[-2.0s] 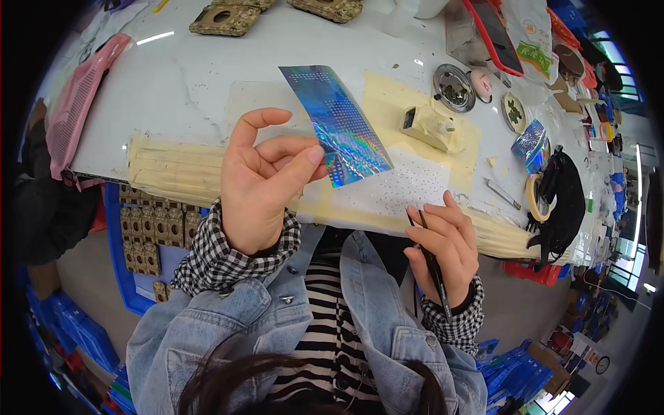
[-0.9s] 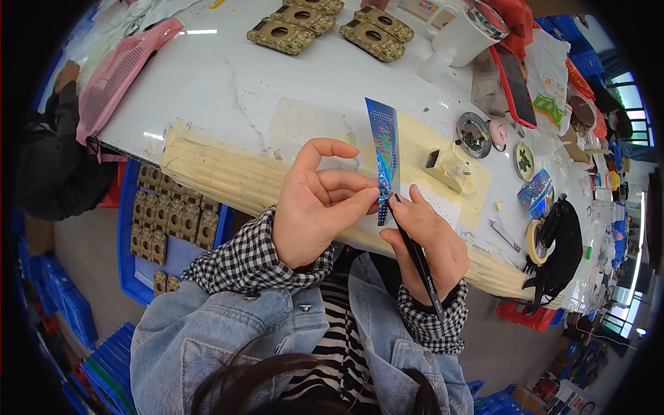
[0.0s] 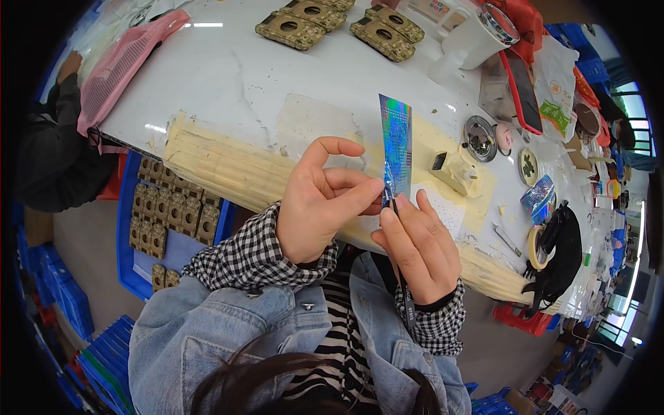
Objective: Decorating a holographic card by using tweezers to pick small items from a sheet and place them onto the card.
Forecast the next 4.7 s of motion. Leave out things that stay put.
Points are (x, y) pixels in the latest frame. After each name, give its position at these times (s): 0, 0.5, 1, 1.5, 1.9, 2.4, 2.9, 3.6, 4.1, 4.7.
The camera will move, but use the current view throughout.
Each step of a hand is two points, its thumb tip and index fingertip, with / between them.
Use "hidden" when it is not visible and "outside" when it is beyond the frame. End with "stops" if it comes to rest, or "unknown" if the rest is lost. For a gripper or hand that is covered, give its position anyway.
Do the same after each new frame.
black tweezers: (402, 268) (398, 265) (405, 266) (416, 271) (428, 295) (419, 300) (448, 292) (421, 263) (417, 263) (422, 261)
left hand: (374, 187)/(358, 152) (375, 185)/(359, 152) (379, 192)/(363, 152) (378, 195)/(364, 150) (359, 169)/(340, 129) (355, 168)/(338, 126) (369, 183)/(348, 133) (383, 199)/(366, 142) (384, 199)/(368, 143) unknown
right hand: (376, 232)/(387, 206) (373, 236)/(379, 212) (376, 236)/(382, 212) (382, 246)/(391, 222) (408, 275)/(419, 256) (411, 276)/(413, 261) (423, 271)/(437, 252) (384, 239)/(388, 212) stops

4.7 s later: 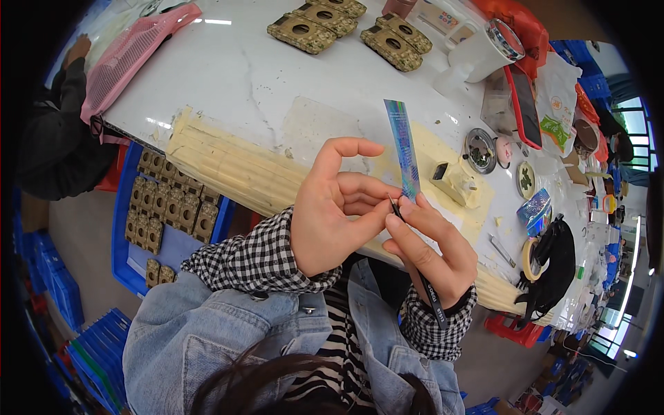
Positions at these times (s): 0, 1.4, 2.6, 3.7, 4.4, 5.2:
blue holographic sticker sheet: hidden (400, 151) (381, 147) (395, 163) (405, 156) (401, 154)
black tweezers: (421, 268) (421, 267) (429, 299) (435, 265) (432, 262) (417, 263)
right hand: (385, 241)/(390, 216) (383, 242)/(387, 215) (413, 276)/(420, 263) (395, 235)/(407, 209) (398, 229)/(405, 209) (390, 231)/(395, 209)

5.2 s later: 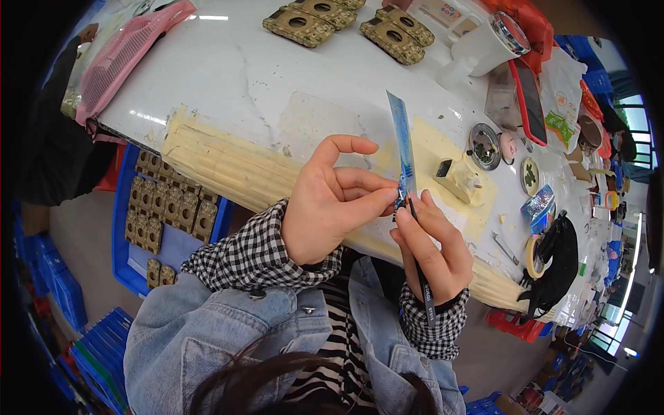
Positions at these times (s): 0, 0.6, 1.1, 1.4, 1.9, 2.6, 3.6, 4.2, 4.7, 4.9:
blue holographic sticker sheet: (404, 151) (405, 149) (403, 150) (402, 150) (391, 150) hidden (382, 146) (380, 144) (387, 157) (387, 167)
black tweezers: (420, 265) (414, 266) (415, 266) (415, 266) (444, 297) (429, 302) (430, 304) (444, 298) (432, 240) (431, 234)
right hand: (392, 231)/(398, 209) (385, 233)/(391, 212) (384, 234)/(391, 212) (383, 235)/(393, 210) (419, 277)/(434, 261) (412, 279)/(421, 263) (419, 278)/(422, 266) (423, 282)/(436, 271) (405, 220)/(430, 191) (417, 214)/(429, 184)

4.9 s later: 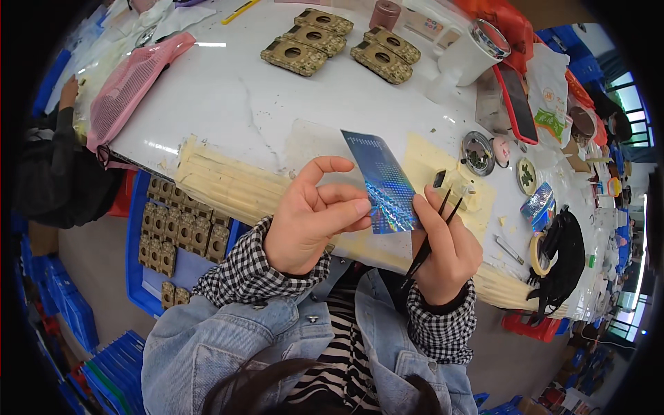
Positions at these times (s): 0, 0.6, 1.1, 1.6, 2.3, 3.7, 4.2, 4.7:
blue holographic sticker sheet: (383, 183) (379, 194) (340, 168) (405, 282) (417, 290) (403, 254) stops
black tweezers: (430, 241) (428, 253) (440, 271) (480, 303) (480, 302) (454, 309) stops
left hand: (357, 203)/(349, 167) (359, 206)/(359, 175) (334, 209)/(334, 159) (371, 299)/(397, 265) (420, 304)/(432, 274) (410, 260)/(416, 247) stops
right hand: (416, 224)/(423, 194) (420, 229)/(414, 211) (407, 255)/(430, 233) (449, 282)/(474, 283) (455, 281)/(473, 285) (419, 300)/(444, 275) (424, 300)/(442, 270) (422, 297)/(440, 268)

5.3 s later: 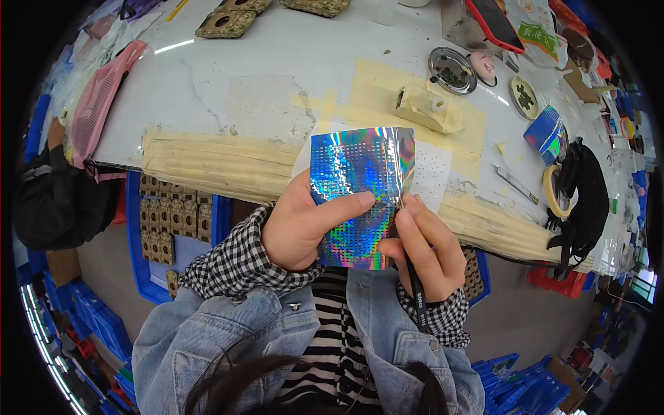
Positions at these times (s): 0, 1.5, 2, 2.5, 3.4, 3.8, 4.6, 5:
blue holographic sticker sheet: (361, 195) (333, 167) (314, 150) (334, 169) (356, 185) stops
black tweezers: (413, 272) (430, 277) (421, 268) (448, 268) (435, 259) stops
left hand: (368, 196)/(382, 173) (327, 170)/(336, 143) (303, 149)/(310, 125) (329, 172)/(337, 144) (363, 192)/(375, 174) (361, 190)/(372, 171) stops
right hand: (381, 241)/(396, 212) (399, 250)/(412, 223) (407, 233)/(412, 214) (414, 242)/(434, 216) (388, 237)/(407, 200) stops

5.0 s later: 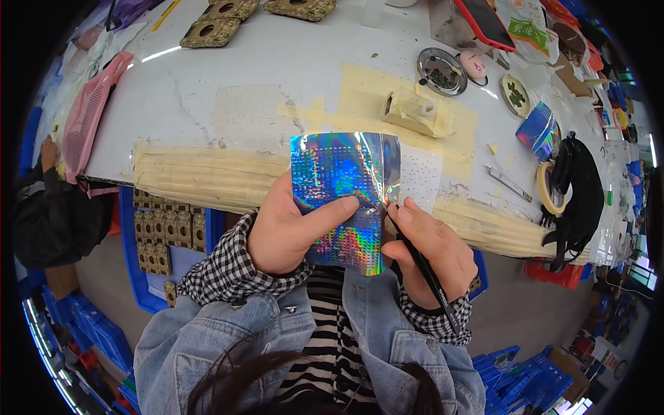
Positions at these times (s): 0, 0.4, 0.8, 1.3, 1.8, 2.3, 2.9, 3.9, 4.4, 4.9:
blue holographic sticker sheet: (347, 197) (347, 193) (346, 192) (346, 193) (345, 195) (345, 192) (323, 173) (350, 192) (348, 200) (346, 201)
black tweezers: (425, 269) (426, 268) (424, 267) (424, 267) (403, 276) (424, 278) (426, 265) (425, 271) stops
left hand: (353, 201)/(360, 177) (353, 202)/(360, 176) (352, 202)/(362, 174) (352, 204)/(358, 175) (352, 200)/(357, 174) (343, 196)/(349, 168) (319, 178)/(325, 143) (354, 202)/(364, 178) (355, 210)/(365, 186) (354, 213)/(363, 183)
right hand: (378, 248)/(400, 209) (381, 247)/(400, 210) (379, 247)/(398, 208) (378, 247)/(396, 210) (366, 249)/(376, 219) (383, 257)/(394, 226) (404, 232)/(412, 213) (372, 252)/(392, 214) (374, 248)/(393, 211) (373, 246)/(391, 211)

